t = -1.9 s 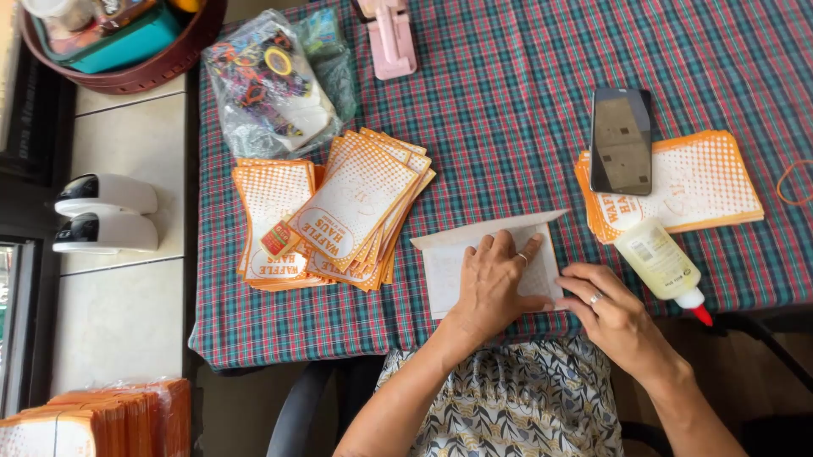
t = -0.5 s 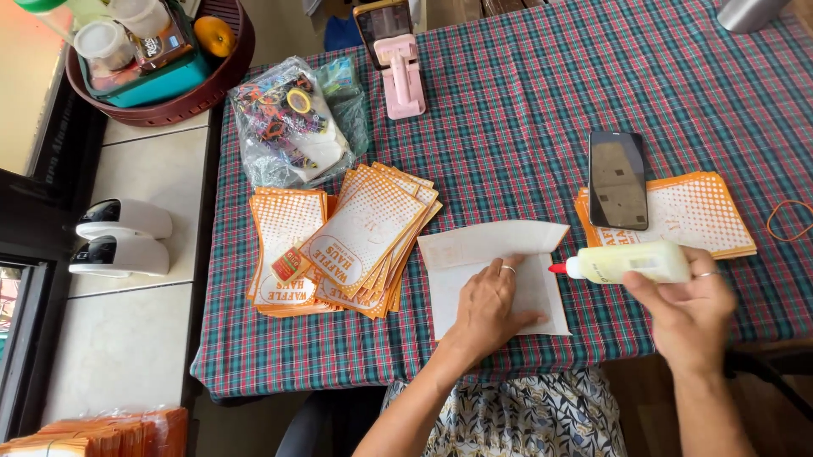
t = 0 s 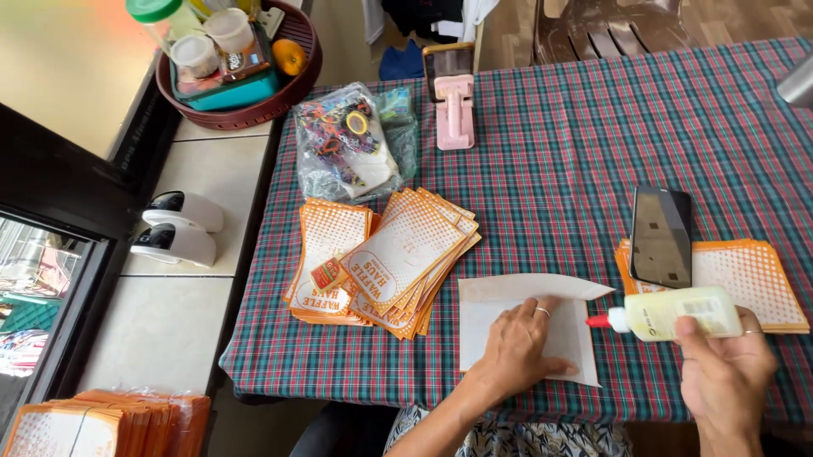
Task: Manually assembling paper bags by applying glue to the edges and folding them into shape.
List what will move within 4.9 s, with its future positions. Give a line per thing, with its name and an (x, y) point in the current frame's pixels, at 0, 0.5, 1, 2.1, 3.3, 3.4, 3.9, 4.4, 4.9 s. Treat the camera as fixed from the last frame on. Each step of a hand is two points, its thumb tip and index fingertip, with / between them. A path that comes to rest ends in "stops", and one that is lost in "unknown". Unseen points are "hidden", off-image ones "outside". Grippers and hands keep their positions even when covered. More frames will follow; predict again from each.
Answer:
glue bottle with red tip: (673, 315) (659, 316) (667, 319) (658, 346) (542, 369) (524, 365) (718, 364) (712, 358) (712, 358)
left hand: (573, 371)/(555, 300) (574, 375)/(554, 301) (570, 370)/(555, 301) (571, 405)/(552, 303) (530, 318)/(552, 309) (530, 317)/(549, 313) (507, 394)/(508, 390) (470, 371)/(483, 360) (467, 365)/(482, 351)
right hand: (683, 322)/(707, 299) (654, 331)/(681, 304) (662, 328)/(697, 310) (654, 359)/(679, 340) (533, 384)/(551, 361) (516, 380)/(531, 356) (721, 357)/(759, 339) (586, 375)/(577, 366) (582, 378)/(573, 365)

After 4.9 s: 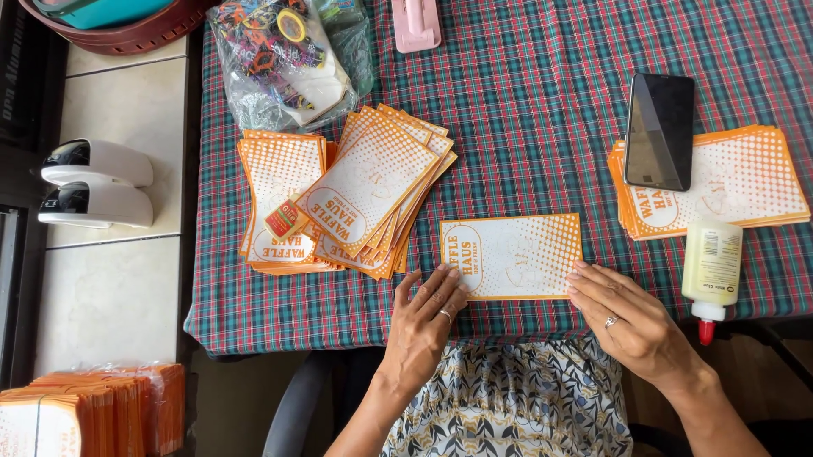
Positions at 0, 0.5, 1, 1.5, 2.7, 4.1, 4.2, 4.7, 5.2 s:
orange and white Waffle Haus paper bag: (511, 258) (512, 256) (512, 256) (512, 254) (513, 255) (375, 179) stops
orange and white Waffle Haus paper bag: (715, 180) (715, 180) (715, 180) (715, 180) (715, 180) (547, 232) (544, 236) (541, 242) (538, 253)
left hand: (452, 301)/(467, 286) (451, 301)/(466, 281) (462, 298)/(467, 282) (532, 284)/(539, 284) (555, 346)/(517, 248) (537, 292)/(530, 270) (527, 286)/(526, 270) (527, 298)/(520, 276) (510, 276)/(499, 275)
right hand: (575, 301)/(566, 290) (575, 300)/(566, 289) (573, 296)/(570, 282) (573, 300)/(567, 221) (769, 188)/(812, 165) (605, 232)/(620, 225) (612, 236)/(616, 230) (662, 243)/(627, 239) (638, 266)/(626, 258)

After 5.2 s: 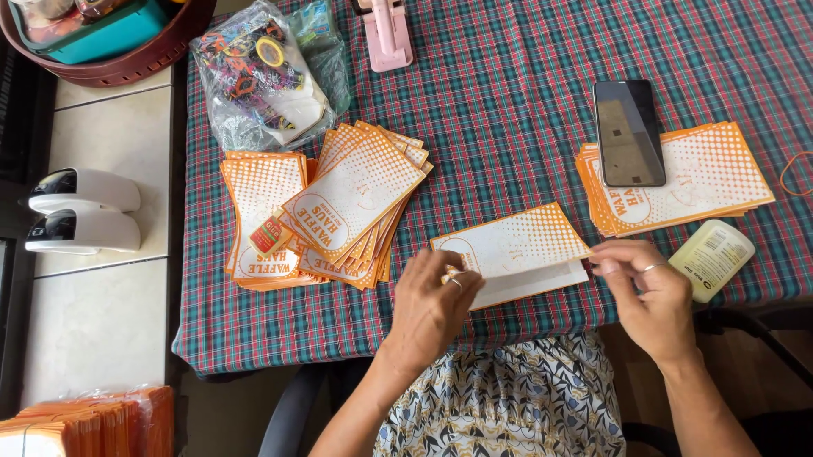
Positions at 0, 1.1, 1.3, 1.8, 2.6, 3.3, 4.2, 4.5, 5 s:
glue bottle with red tip: (711, 260) (711, 260) (711, 260) (711, 260) (709, 263) (616, 227) (642, 286) (667, 286) (603, 291)
orange and white Waffle Haus paper bag: (511, 255) (493, 263) (495, 263) (495, 263) (493, 248) (496, 247) (492, 249) (491, 246) (491, 232)
left hand: (485, 279)/(475, 279) (553, 272)/(545, 235) (559, 301)/(543, 236) (558, 309)/(544, 234) (559, 305)/(529, 216) (552, 310)/(526, 213) (549, 319)/(526, 215) (543, 293)/(525, 215) (517, 267)/(532, 229)
right hand: (607, 262)/(596, 256) (568, 300)/(567, 298) (581, 295)/(565, 283) (575, 303)/(576, 276) (692, 255)/(708, 242) (605, 228)/(632, 202) (633, 295)/(651, 272) (656, 292)/(684, 272) (597, 299)/(618, 286)

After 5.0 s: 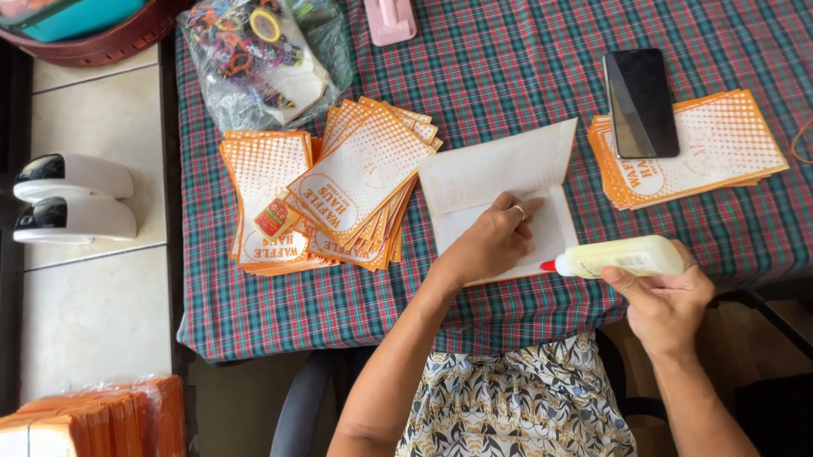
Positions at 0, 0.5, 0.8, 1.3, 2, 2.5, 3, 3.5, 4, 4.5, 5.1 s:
glue bottle with red tip: (619, 259) (500, 271) (688, 192) (744, 160) stops
orange and white Waffle Haus paper bag: (499, 207) (498, 199) (504, 201) (517, 213) (509, 222) (507, 222) (508, 222) (508, 223) (502, 228) (505, 225) (504, 218)
left hand: (528, 241)/(541, 201) (528, 198)/(534, 232) (545, 231)/(544, 219) (510, 269)/(511, 274) (451, 287)/(468, 269) (451, 285)/(465, 267) (458, 286)/(465, 265) (466, 289)/(463, 265) (578, 244)/(552, 200) (445, 235)/(426, 202) (547, 263)/(470, 186)
right hand: (609, 269)/(630, 256) (505, 284)/(518, 264) (703, 196)/(737, 171) (745, 187)/(741, 188) (568, 270)/(562, 257) (568, 268)/(561, 254) (569, 268)/(563, 257) (576, 263)/(559, 227) (576, 263)/(553, 193) (573, 263)/(557, 184) (570, 265)/(556, 179)

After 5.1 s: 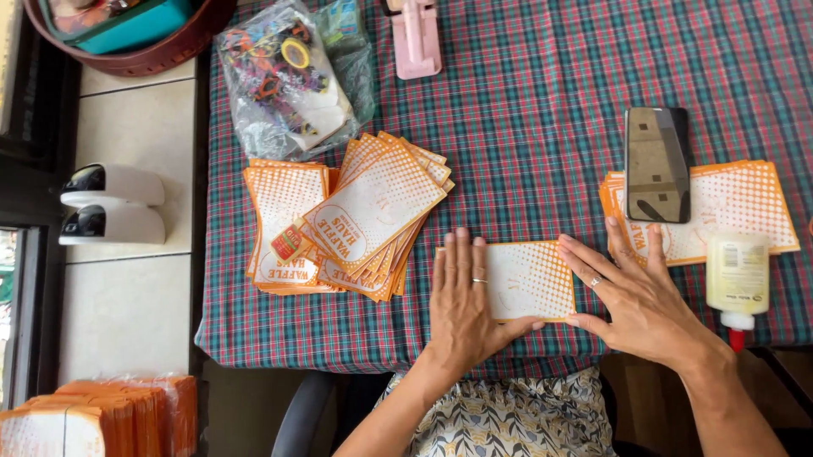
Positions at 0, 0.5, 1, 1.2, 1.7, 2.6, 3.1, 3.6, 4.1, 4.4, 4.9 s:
glue bottle with red tip: (737, 275) (737, 275) (737, 275) (737, 275) (679, 276) (811, 259) stops
orange and white Waffle Haus paper bag: (506, 282) (508, 291) (399, 208) (375, 197) stops
orange and white Waffle Haus paper bag: (708, 211) (708, 208) (684, 228) (666, 227) (666, 231) (549, 276) (522, 276) (515, 265) (514, 272) stops
left hand: (545, 323)/(478, 239) (540, 387)/(519, 279) (367, 266)/(381, 204) (425, 237)/(376, 198) (557, 255)/(585, 234) (521, 296)/(513, 290) (528, 291)/(520, 270) (519, 313)/(541, 292) (557, 282)/(572, 257) (565, 315)/(570, 266) (557, 329)/(570, 264)
right hand: (568, 324)/(561, 245) (650, 237)/(679, 204) (636, 271)/(630, 243) (614, 274)/(595, 256) (638, 275)/(649, 258) (753, 276)/(790, 260) (586, 306)/(559, 282) (582, 315)/(587, 296) (577, 324)/(580, 322) (590, 306)/(582, 304) (579, 313)/(578, 287)

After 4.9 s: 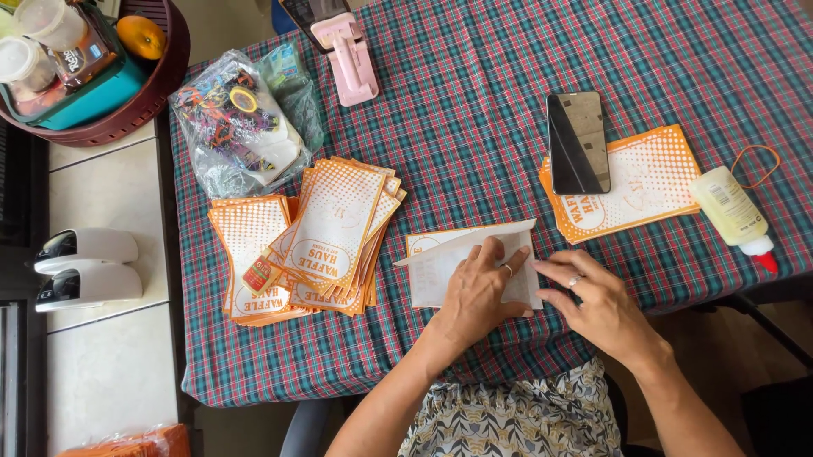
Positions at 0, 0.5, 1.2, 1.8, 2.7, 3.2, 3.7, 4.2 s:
glue bottle with red tip: (729, 209) (729, 209) (684, 223) (584, 228) (635, 268) (580, 284) (472, 315) (707, 220)
orange and white Waffle Haus paper bag: (473, 267) (473, 267) (464, 257) (468, 269) (465, 261) (459, 239) (457, 238) (452, 238)
left hand: (526, 313)/(526, 249) (541, 319)/(525, 245) (520, 285)/(492, 227) (528, 310)/(491, 231) (521, 296)/(491, 228) (493, 279)/(497, 236) (478, 239)/(488, 277) (483, 260)/(483, 244)
right hand: (538, 293)/(532, 268) (565, 348)/(557, 327) (665, 238)/(686, 216) (572, 242)/(591, 212) (623, 283)/(642, 261) (570, 300)/(584, 282) (464, 328)/(469, 304) (712, 211)/(737, 200)

